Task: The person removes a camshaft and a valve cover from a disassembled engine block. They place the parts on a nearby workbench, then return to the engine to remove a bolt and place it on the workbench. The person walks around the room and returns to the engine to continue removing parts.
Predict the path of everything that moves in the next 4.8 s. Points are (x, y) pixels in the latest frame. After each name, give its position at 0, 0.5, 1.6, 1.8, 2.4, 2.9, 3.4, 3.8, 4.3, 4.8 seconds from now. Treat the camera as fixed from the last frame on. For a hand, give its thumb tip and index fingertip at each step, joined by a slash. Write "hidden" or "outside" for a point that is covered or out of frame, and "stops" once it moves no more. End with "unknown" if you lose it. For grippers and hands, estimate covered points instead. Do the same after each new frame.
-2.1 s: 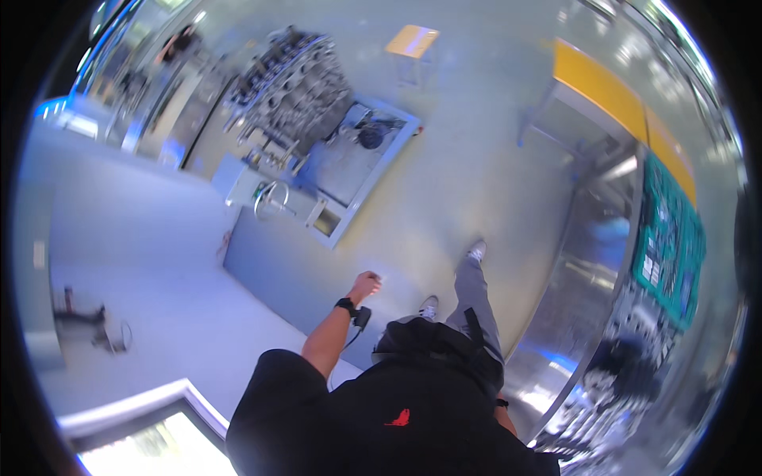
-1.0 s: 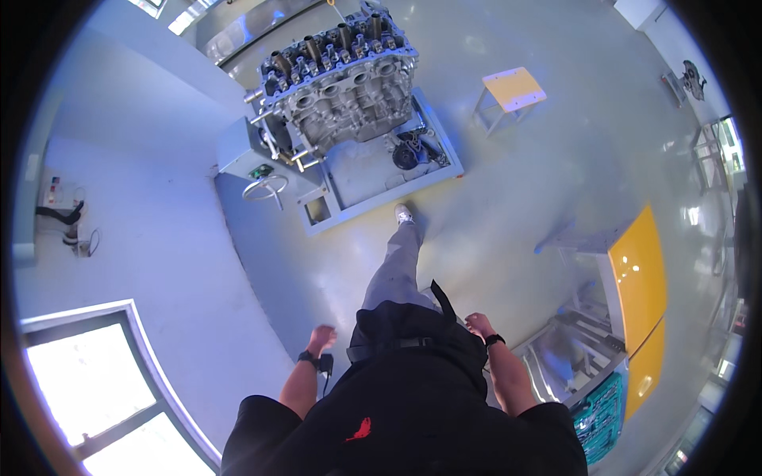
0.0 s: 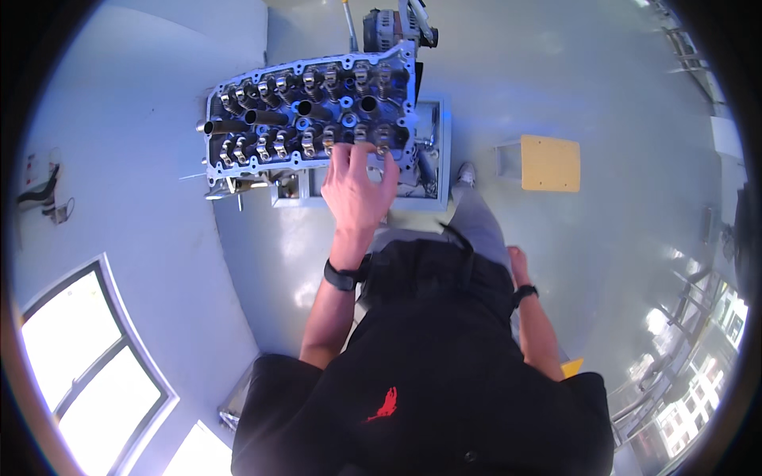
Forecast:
small metal rocker arm: (383, 139) (378, 152) (319, 246) (320, 245) (331, 246) (321, 222) (316, 233) (345, 226) (331, 222) (352, 238)
left hand: (390, 160)/(377, 155) (394, 149)/(376, 150) (325, 251)/(316, 253) (326, 252)/(318, 252) (325, 253)/(317, 251) (320, 236)/(311, 235) (319, 242)/(309, 239) (349, 233)/(338, 232) (332, 230)/(321, 228) (353, 245)/(342, 243)
right hand: (510, 250)/(506, 249) (548, 200)/(544, 200) (513, 211)/(509, 211) (510, 208)/(507, 209) (502, 223)/(501, 225) (503, 229)/(500, 231) (518, 211)/(514, 212) (543, 164)/(537, 166) (558, 255)/(561, 250) (569, 338)/(560, 338)

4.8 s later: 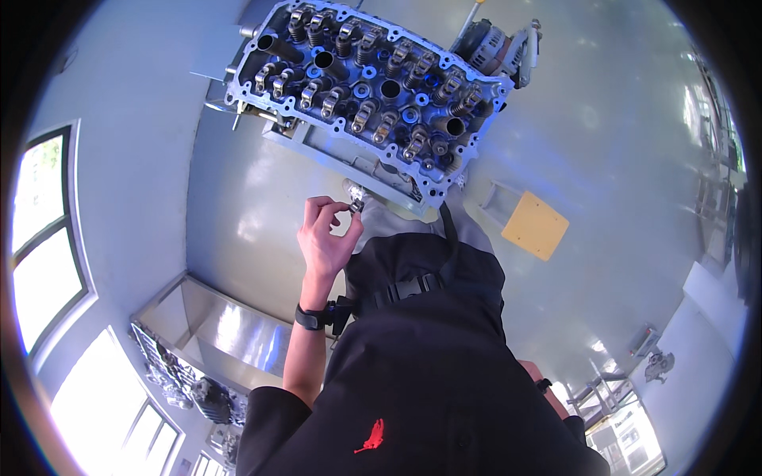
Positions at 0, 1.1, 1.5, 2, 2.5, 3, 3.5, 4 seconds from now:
small metal rocker arm: (356, 206) (373, 178) (361, 193) (322, 204) (298, 212) (301, 212) (307, 197) (375, 173)
left hand: (356, 216)/(347, 209) (371, 194)/(363, 182) (367, 202)/(358, 191) (323, 217)/(314, 211) (300, 220)/(292, 215) (302, 219)/(295, 215) (309, 207)/(301, 202) (375, 187)/(366, 177)
right hand: (498, 379)/(489, 376) (497, 361)/(492, 356) (489, 210)/(493, 207) (434, 169)/(435, 161) (428, 171)/(430, 168) (472, 178)/(475, 196) (478, 185)/(469, 172) (500, 194)/(497, 186)

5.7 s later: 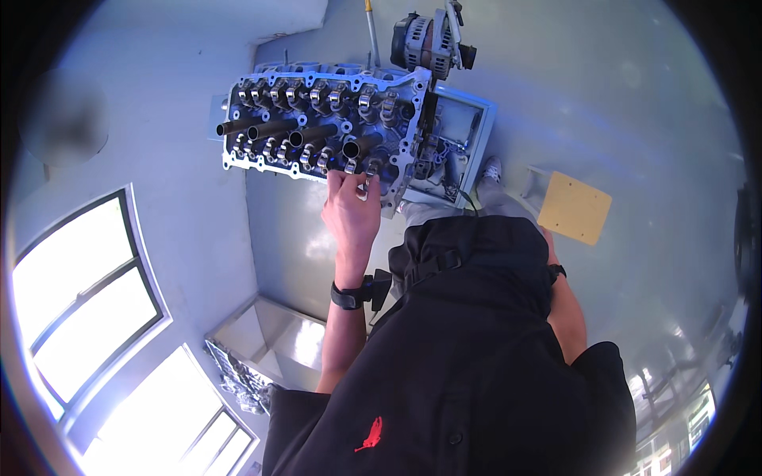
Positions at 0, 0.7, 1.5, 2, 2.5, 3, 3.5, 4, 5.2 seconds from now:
left hand: (376, 182)/(366, 183) (368, 167)/(358, 163) (407, 132)/(397, 134) (482, 115)/(466, 128) (574, 130)/(568, 127) (660, 144)/(658, 145) (675, 100)/(665, 95) outside unknown
right hand: (533, 230)/(529, 229) (530, 224)/(530, 224) (556, 237)/(550, 236) (556, 256)/(550, 252) (585, 256)/(578, 255) (579, 259)/(568, 256) (599, 231)/(591, 227) (659, 123)/(651, 118) unknown

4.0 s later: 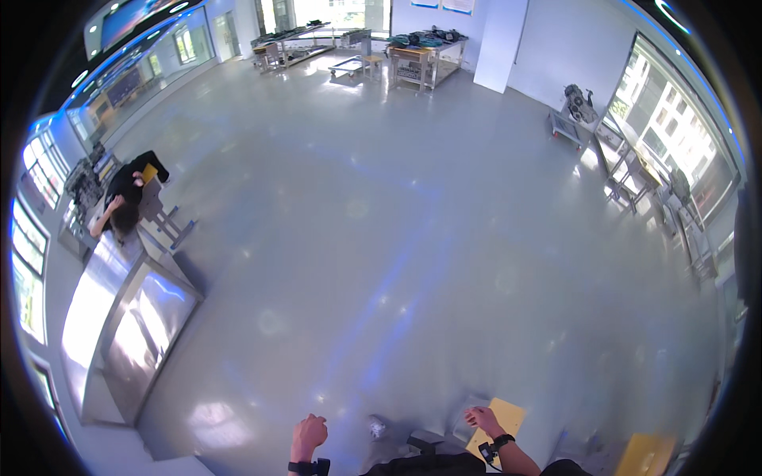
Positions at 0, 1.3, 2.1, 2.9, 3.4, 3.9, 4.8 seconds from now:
left hand: (328, 423)/(329, 421) (357, 147)/(360, 148) (350, 117)/(351, 118) (366, 64)/(367, 66) (358, 65)/(358, 67) (356, 42)/(356, 43) (357, 37)/(358, 39)
right hand: (475, 411)/(469, 415) (437, 181)/(435, 186) (429, 90)/(427, 93) (408, 70)/(407, 72) (401, 54)/(400, 56) (388, 46)/(387, 48) (374, 44)/(373, 45)

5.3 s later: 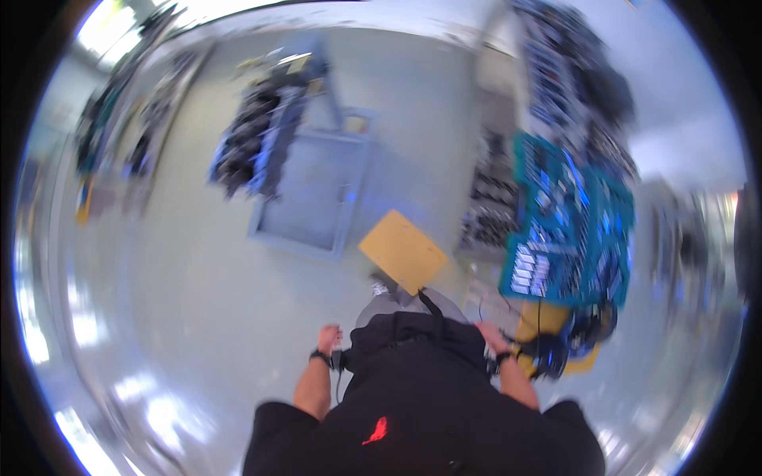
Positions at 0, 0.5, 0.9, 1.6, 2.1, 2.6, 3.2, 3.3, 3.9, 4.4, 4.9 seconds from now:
left hand: (343, 323)/(346, 323) (357, 301)/(360, 297) (371, 268)/(373, 264) (348, 284)/(351, 287) (317, 322)/(323, 321) (322, 323)/(330, 323) (353, 299)/(358, 302) (354, 300)/(360, 302) (371, 285)/(377, 287) (367, 246)/(371, 247) (348, 259)/(354, 259)
right hand: (483, 331)/(480, 331) (487, 312)/(481, 315) (483, 337)/(478, 341) (447, 369)/(445, 371) (447, 382)/(445, 383) (446, 356)/(443, 356) (445, 390)/(444, 389) (448, 387)/(447, 386) (497, 344)/(491, 345) (465, 352)/(461, 354) (460, 335)/(456, 337)

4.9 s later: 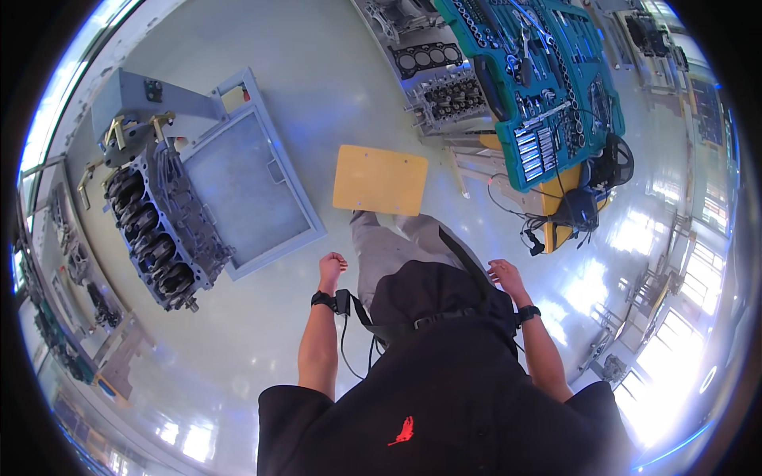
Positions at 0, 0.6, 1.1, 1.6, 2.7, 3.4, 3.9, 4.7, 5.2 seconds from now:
left hand: (338, 264)/(344, 260) (330, 259)/(336, 255) (325, 249)/(331, 244) (327, 252)/(333, 250) (386, 290)/(384, 294) (535, 338)/(530, 339) (571, 359)/(567, 358) (612, 346)/(610, 345) (627, 335)/(624, 333)
right hand: (495, 265)/(491, 265) (488, 268)/(483, 268) (478, 277)/(475, 275) (476, 293)/(469, 294) (498, 352)/(494, 347) (473, 382)/(470, 377) (493, 388)/(491, 384) (571, 370)/(570, 368) (594, 352)/(591, 351)

